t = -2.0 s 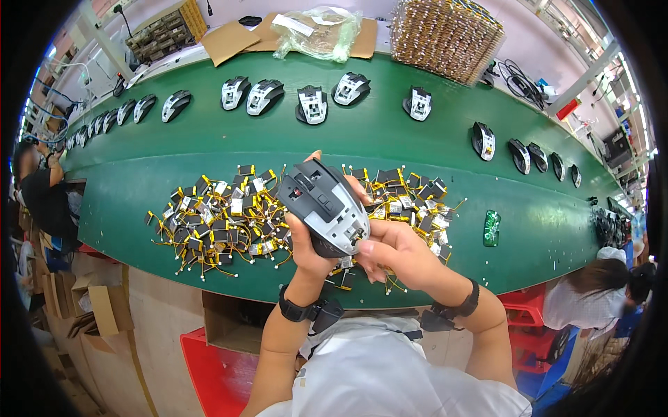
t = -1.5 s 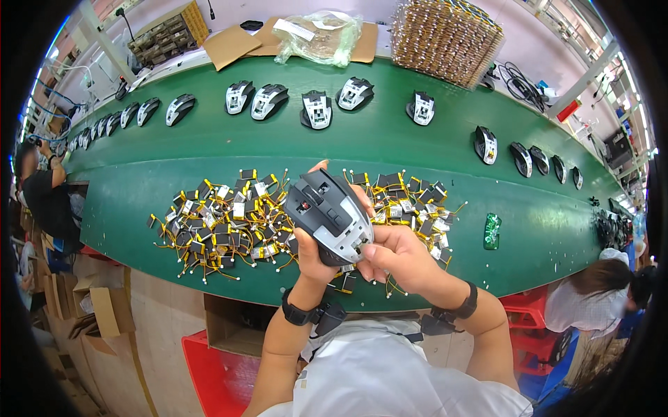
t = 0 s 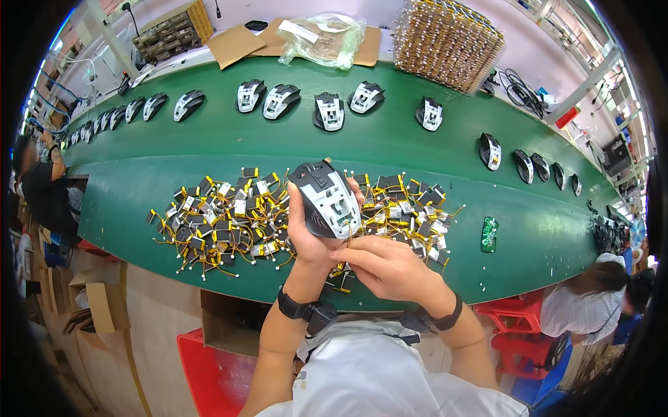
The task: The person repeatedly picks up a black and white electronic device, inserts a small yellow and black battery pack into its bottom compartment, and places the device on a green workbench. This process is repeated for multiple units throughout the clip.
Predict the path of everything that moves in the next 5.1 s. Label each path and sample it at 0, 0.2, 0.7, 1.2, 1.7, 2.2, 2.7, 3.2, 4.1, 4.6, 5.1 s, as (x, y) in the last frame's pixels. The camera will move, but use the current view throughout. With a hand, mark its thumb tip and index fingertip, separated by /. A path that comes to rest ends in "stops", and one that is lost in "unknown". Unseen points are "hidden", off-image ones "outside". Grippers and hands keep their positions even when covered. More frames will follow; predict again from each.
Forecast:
black and white computer mouse: (327, 200) (329, 202) (334, 202) (334, 203) (334, 201) (331, 199) (323, 198) (316, 196) (347, 213) (463, 150) (484, 158)
black and white computer mouse: (429, 114) (429, 114) (429, 114) (429, 114) (429, 114) (429, 114) (429, 114) (429, 114) (429, 114) (429, 114) (452, 116)
small yellow and black battery pack: (345, 245) (352, 265) (356, 218) (351, 233) (349, 229) (351, 222) (338, 214) (336, 217) (357, 241) hidden hidden
left hand: (286, 184)/(332, 160) (289, 186)/(335, 163) (298, 184)/(343, 167) (300, 183)/(348, 168) (299, 183)/(345, 165) (293, 184)/(337, 164) (288, 183)/(331, 164) (282, 182)/(322, 161) (318, 191)/(365, 193) (347, 202)/(360, 181) (339, 216)/(352, 194)
right hand: (354, 269)/(337, 251) (365, 269)/(355, 254) (378, 244)/(361, 219) (375, 257)/(357, 237) (362, 245)/(357, 232) (358, 225)/(363, 214) (341, 219)/(349, 209) (349, 241)/(337, 219) (358, 247)/(362, 179) (463, 162)/(473, 126) (425, 119)/(444, 108)

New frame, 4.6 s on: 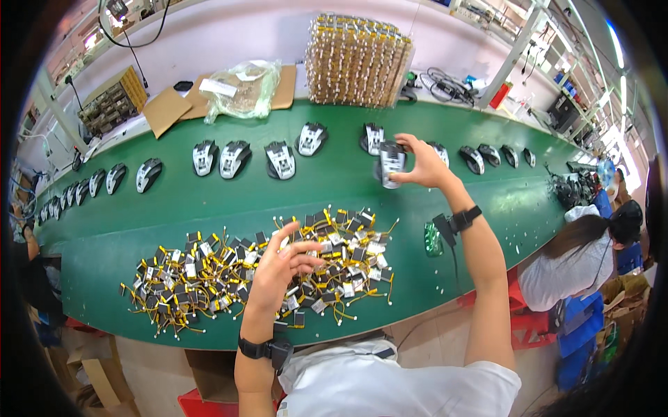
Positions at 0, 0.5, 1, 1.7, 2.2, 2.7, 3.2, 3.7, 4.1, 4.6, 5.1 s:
black and white computer mouse: (391, 165) (411, 172) stops
black and white computer mouse: (373, 138) (370, 139) (243, 251) (239, 250) (243, 252) (244, 260) (249, 261) (251, 262) (247, 262) stops
small yellow and black battery pack: hidden hidden hidden (305, 221) (298, 266) hidden hidden hidden hidden hidden hidden
left hand: (287, 248)/(297, 224) (285, 261)/(292, 237) (248, 260)/(261, 234) (263, 261)/(268, 223) (272, 264)/(276, 225) (223, 252)/(248, 214) (229, 249)/(259, 216) (238, 242)/(266, 221) (236, 241)/(267, 230) (239, 241)/(271, 232) (233, 247)/(268, 234)
right hand: (394, 176)/(397, 138) (353, 142)/(370, 126) (275, 271)/(259, 238) (317, 217)/(313, 214) (304, 233)/(300, 228) (298, 278)/(292, 268) (306, 288)/(291, 275) (302, 286)/(294, 276) (302, 285)/(296, 276) (304, 284)/(295, 276) (299, 286)/(282, 277)

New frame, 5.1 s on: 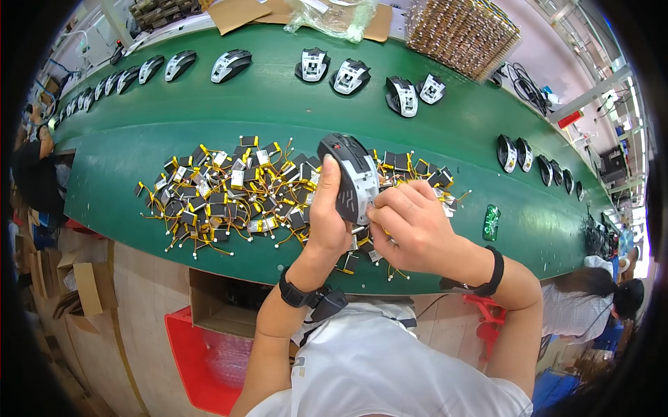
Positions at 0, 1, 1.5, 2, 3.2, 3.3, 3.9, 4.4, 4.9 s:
black and white computer mouse: (350, 178) (361, 175) (360, 175) (359, 175) (372, 180) (367, 180) (352, 176) (333, 174) (361, 183)
small yellow and black battery pack: hidden hidden (421, 208) (393, 206) (377, 207) (374, 206) (365, 200) (351, 196) (366, 211)
left hand: (317, 160)/(363, 158) (312, 177)/(346, 131) (309, 172)/(361, 142) (305, 163)/(358, 144) (335, 159)/(375, 158) (328, 160)/(368, 157) (305, 159)/(353, 147) (288, 166)/(336, 149) (310, 165)/(364, 154)
right hand: (382, 227)/(370, 211) (381, 221)/(367, 226) (409, 219)/(400, 214) (394, 221)/(396, 189) (380, 213)/(402, 192) (376, 209)/(400, 191) (371, 206)/(371, 192) (358, 224)/(357, 201) (391, 218)/(412, 167)

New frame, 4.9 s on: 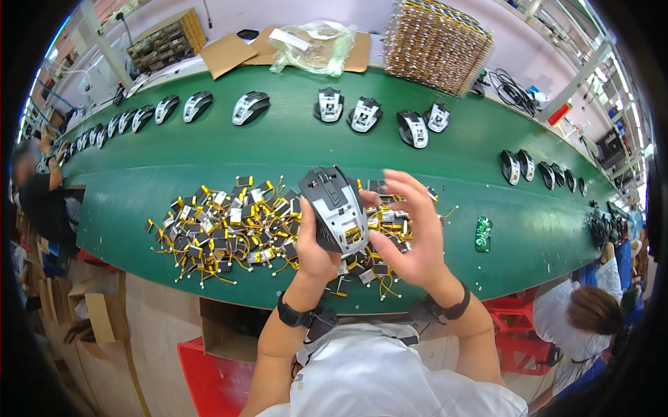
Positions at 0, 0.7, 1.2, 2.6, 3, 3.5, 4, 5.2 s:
black and white computer mouse: (335, 210) (481, 162) (487, 163) stops
black and white computer mouse: (436, 118) (436, 118) (441, 116) (323, 207) (327, 207) (328, 210) (326, 209) (340, 213)
small yellow and black battery pack: hidden hidden hidden (381, 188) (383, 218) hidden hidden hidden
left hand: (296, 198)/(345, 183) (351, 209)/(352, 180) (330, 205)/(333, 182) (285, 189)/(323, 174) (291, 189)/(331, 178) (294, 191)/(336, 182) (292, 190)/(335, 183) (316, 188)/(345, 194)
right hand: (374, 240)/(386, 189) (478, 175)/(477, 145) (431, 112)/(447, 103) (394, 170)/(396, 170) (387, 202)/(385, 193) (370, 234)/(366, 227) (370, 242)/(365, 232) (375, 252)/(363, 244)

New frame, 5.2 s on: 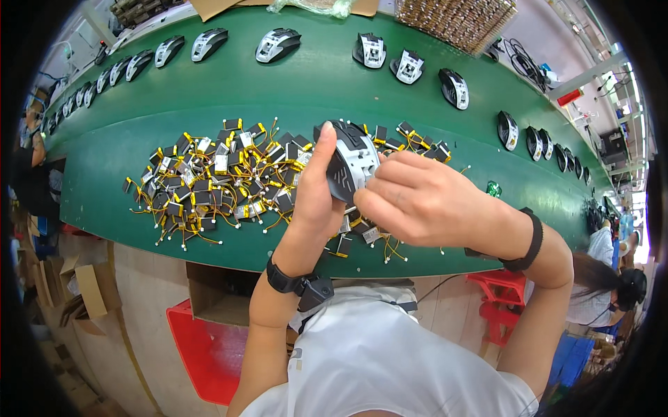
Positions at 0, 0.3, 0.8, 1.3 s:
black and white computer mouse: (350, 162) (347, 162) (344, 163) (331, 160)
left hand: (323, 130)/(358, 139) (316, 130)/(359, 136) (309, 134)/(355, 138) (293, 166)/(322, 107)
right hand: (391, 211)/(379, 200) (389, 197)/(383, 187) (383, 214)/(372, 196) (370, 197)/(355, 194)

